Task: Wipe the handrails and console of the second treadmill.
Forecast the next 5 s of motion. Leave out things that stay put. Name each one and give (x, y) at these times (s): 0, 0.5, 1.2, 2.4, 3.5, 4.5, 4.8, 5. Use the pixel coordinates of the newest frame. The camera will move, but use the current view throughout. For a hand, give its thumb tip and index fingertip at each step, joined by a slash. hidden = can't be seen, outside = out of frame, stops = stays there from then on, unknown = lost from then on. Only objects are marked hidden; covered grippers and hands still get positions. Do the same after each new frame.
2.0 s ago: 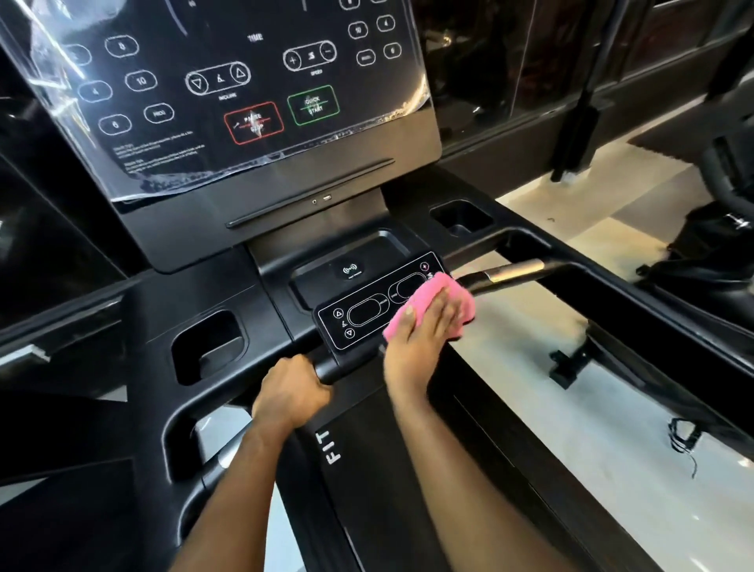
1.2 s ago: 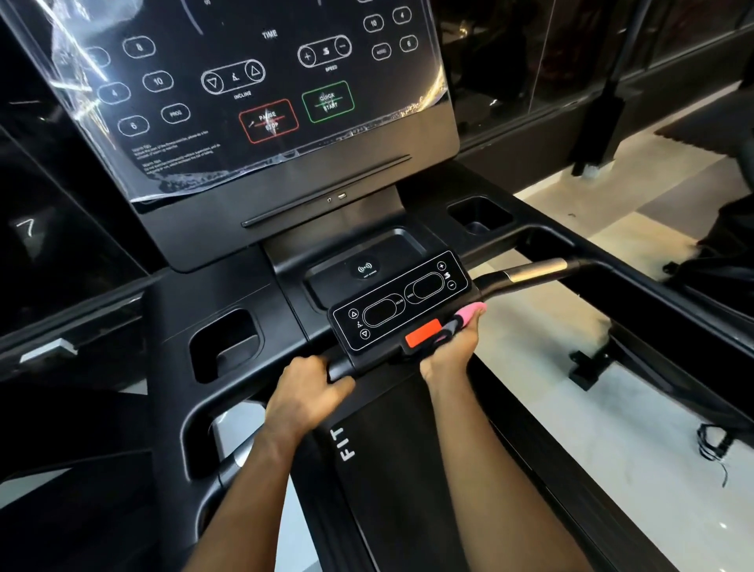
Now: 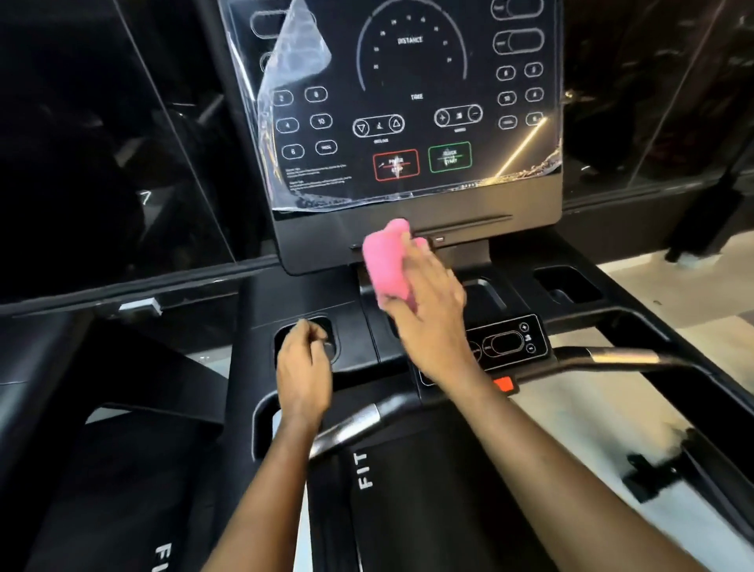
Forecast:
pink cleaning cloth: (391, 262) (385, 321) (425, 290) (277, 285) (402, 307) (479, 286) (428, 312) (473, 295)
left hand: (314, 347)/(325, 343) (319, 325)/(326, 324) (325, 336)/(321, 309) (258, 355)/(263, 337) (332, 318)/(329, 309) (325, 324)/(327, 311) stops
right hand: (383, 297)/(390, 251) (342, 324)/(374, 295) (383, 281)/(418, 265) (265, 275)/(300, 266) (363, 306)/(390, 289) (444, 293)/(476, 274) (402, 329)/(418, 297) (449, 301)/(475, 274)

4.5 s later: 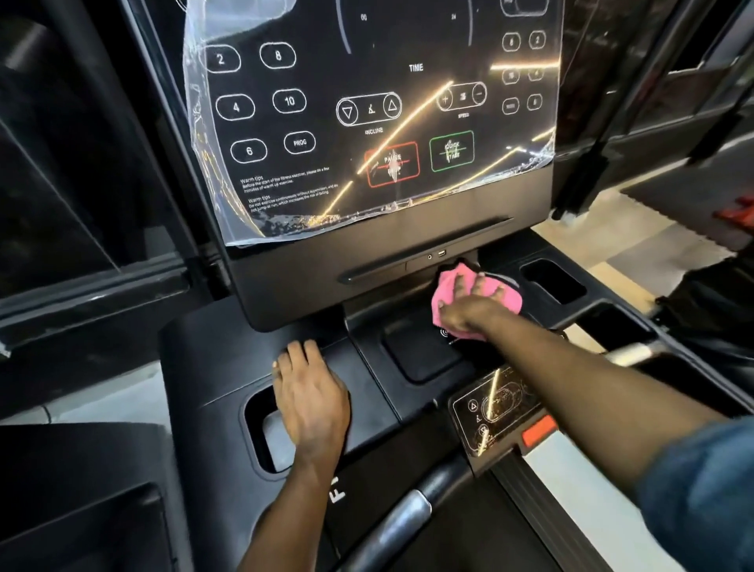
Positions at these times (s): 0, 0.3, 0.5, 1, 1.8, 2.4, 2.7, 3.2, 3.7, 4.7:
pink cleaning cloth: (476, 297) (431, 338) (478, 311) (444, 331) (442, 352) (439, 342) (496, 302) (472, 295) (485, 282) (529, 297)
left hand: (313, 381)/(310, 362) (314, 379)/(310, 361) (314, 379)/(311, 360) (314, 376)/(310, 362) (313, 375)/(309, 363) (314, 377)/(309, 361) (314, 381)/(310, 362) (318, 389)/(315, 364) (355, 365)/(364, 337) (432, 312)/(436, 298)
right hand: (440, 310)/(467, 281) (405, 364)/(412, 319) (454, 324)/(472, 285) (444, 363)/(430, 315) (414, 384)/(428, 352) (376, 353)/(421, 331) (447, 305)/(480, 291) (423, 301)/(445, 283) (441, 281)/(472, 262) (511, 324)/(497, 289)

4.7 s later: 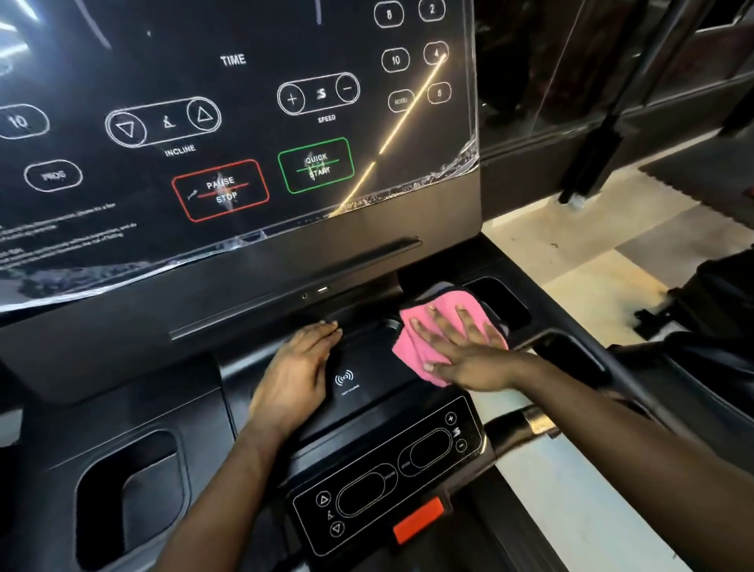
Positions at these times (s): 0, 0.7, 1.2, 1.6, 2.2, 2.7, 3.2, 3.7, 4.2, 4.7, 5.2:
pink cleaning cloth: (448, 334) (424, 304) (437, 316) (440, 320) (480, 245) (478, 228) (472, 224) (476, 229) (540, 306) (483, 240) (532, 294)
left hand: (324, 354)/(338, 334) (307, 367)/(334, 338) (316, 360)/(337, 339) (349, 355)/(360, 326) (442, 350)/(381, 309) (460, 356)/(385, 317) (457, 356)/(385, 305) (441, 353)/(395, 297) (455, 352)/(423, 294) (450, 351)/(427, 294) (449, 352)/(430, 294)
right hand: (423, 367)/(412, 323) (393, 325)/(396, 285) (414, 336)/(409, 298) (416, 337)/(413, 300) (449, 251)/(451, 231) (460, 222)/(454, 216) (468, 228)/(462, 215) (476, 235)/(467, 219) (532, 316)/(529, 288) (470, 229)/(468, 219) (515, 298)/(515, 267)

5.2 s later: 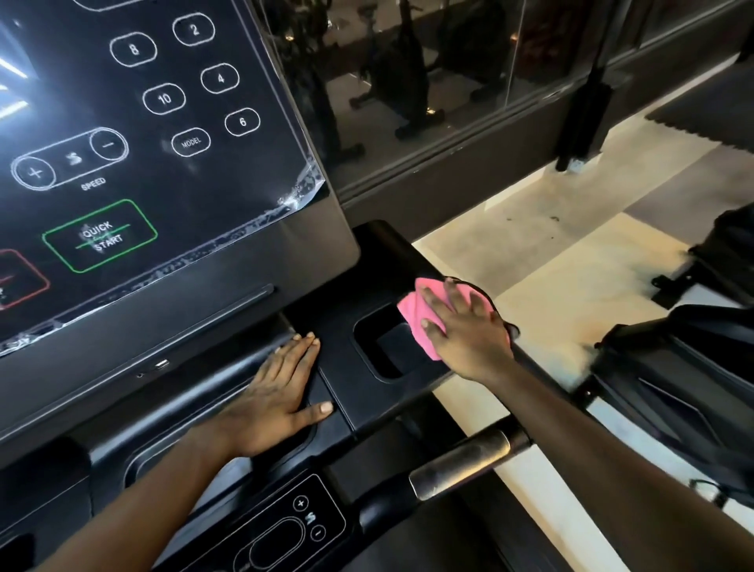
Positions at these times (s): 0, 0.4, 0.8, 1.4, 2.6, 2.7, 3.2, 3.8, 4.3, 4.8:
pink cleaning cloth: (448, 314) (416, 278) (453, 389) (439, 392) (410, 247) (402, 248) (431, 297) (434, 320) (415, 321) (414, 312)
left hand: (333, 405)/(318, 336) (332, 403)/(317, 335) (373, 374)/(365, 316) (387, 370)/(403, 340) (416, 160)/(379, 161) (391, 157)/(359, 166) (393, 192)/(375, 223) (387, 247)/(401, 240) (390, 257)/(397, 236) (385, 241)/(382, 240)
right hand: (427, 322)/(428, 284) (401, 278)/(419, 251) (482, 332)/(463, 335) (450, 368)/(458, 343) (492, 209)/(510, 243) (480, 216)/(503, 248) (498, 255)/(482, 224) (528, 304)/(533, 289) (511, 315)/(511, 296) (512, 311)/(506, 298)

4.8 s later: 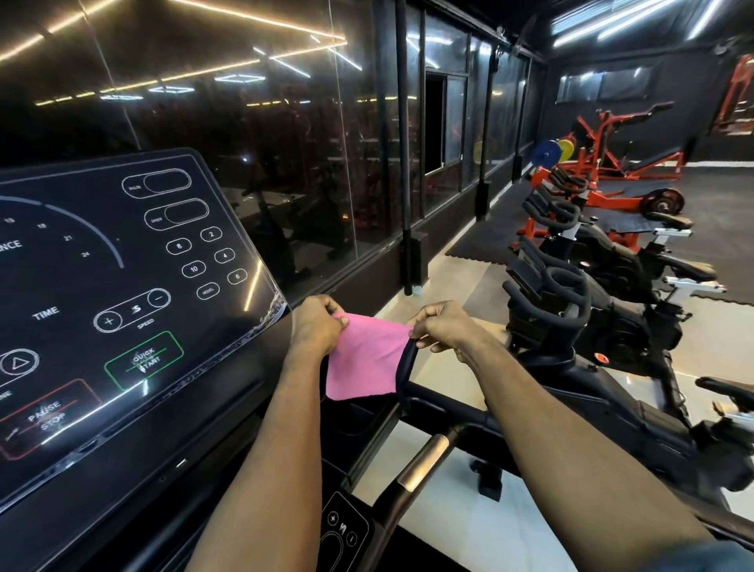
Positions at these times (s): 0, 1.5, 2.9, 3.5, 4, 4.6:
pink cleaning cloth: (369, 356) (335, 430) (313, 412) (318, 404) (320, 396) (321, 402)
left hand: (343, 320)/(342, 319) (284, 463)/(278, 438) (286, 458)/(280, 433) stops
right hand: (417, 339)/(411, 333) (312, 424)/(338, 424) (301, 403)/(321, 415) (306, 404)/(328, 413) (308, 397)/(337, 401) (308, 401)/(339, 398)

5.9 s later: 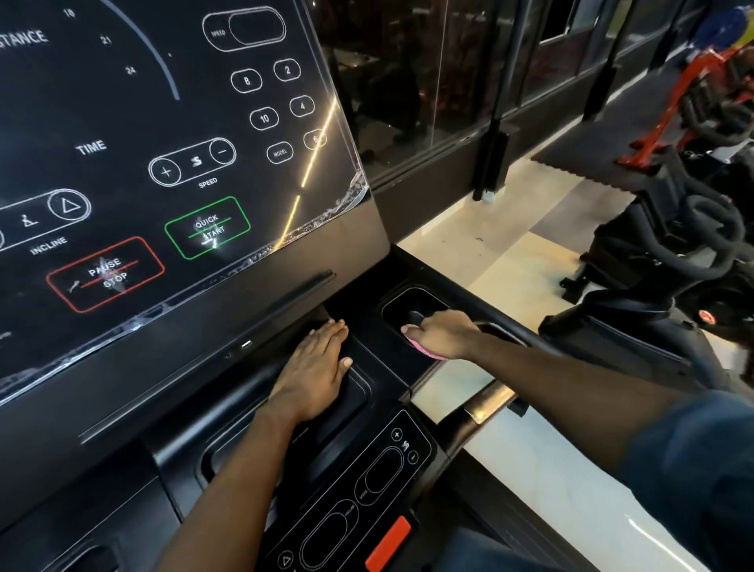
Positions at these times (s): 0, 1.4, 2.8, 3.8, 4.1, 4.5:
pink cleaning cloth: (426, 347) (434, 313) (427, 316) (419, 331) (427, 334) (426, 312)
right hand: (403, 325)/(426, 341) (425, 347)/(438, 268) (406, 296)/(425, 268) (408, 326)/(410, 327) (404, 338)/(404, 339) (441, 313)/(426, 298)

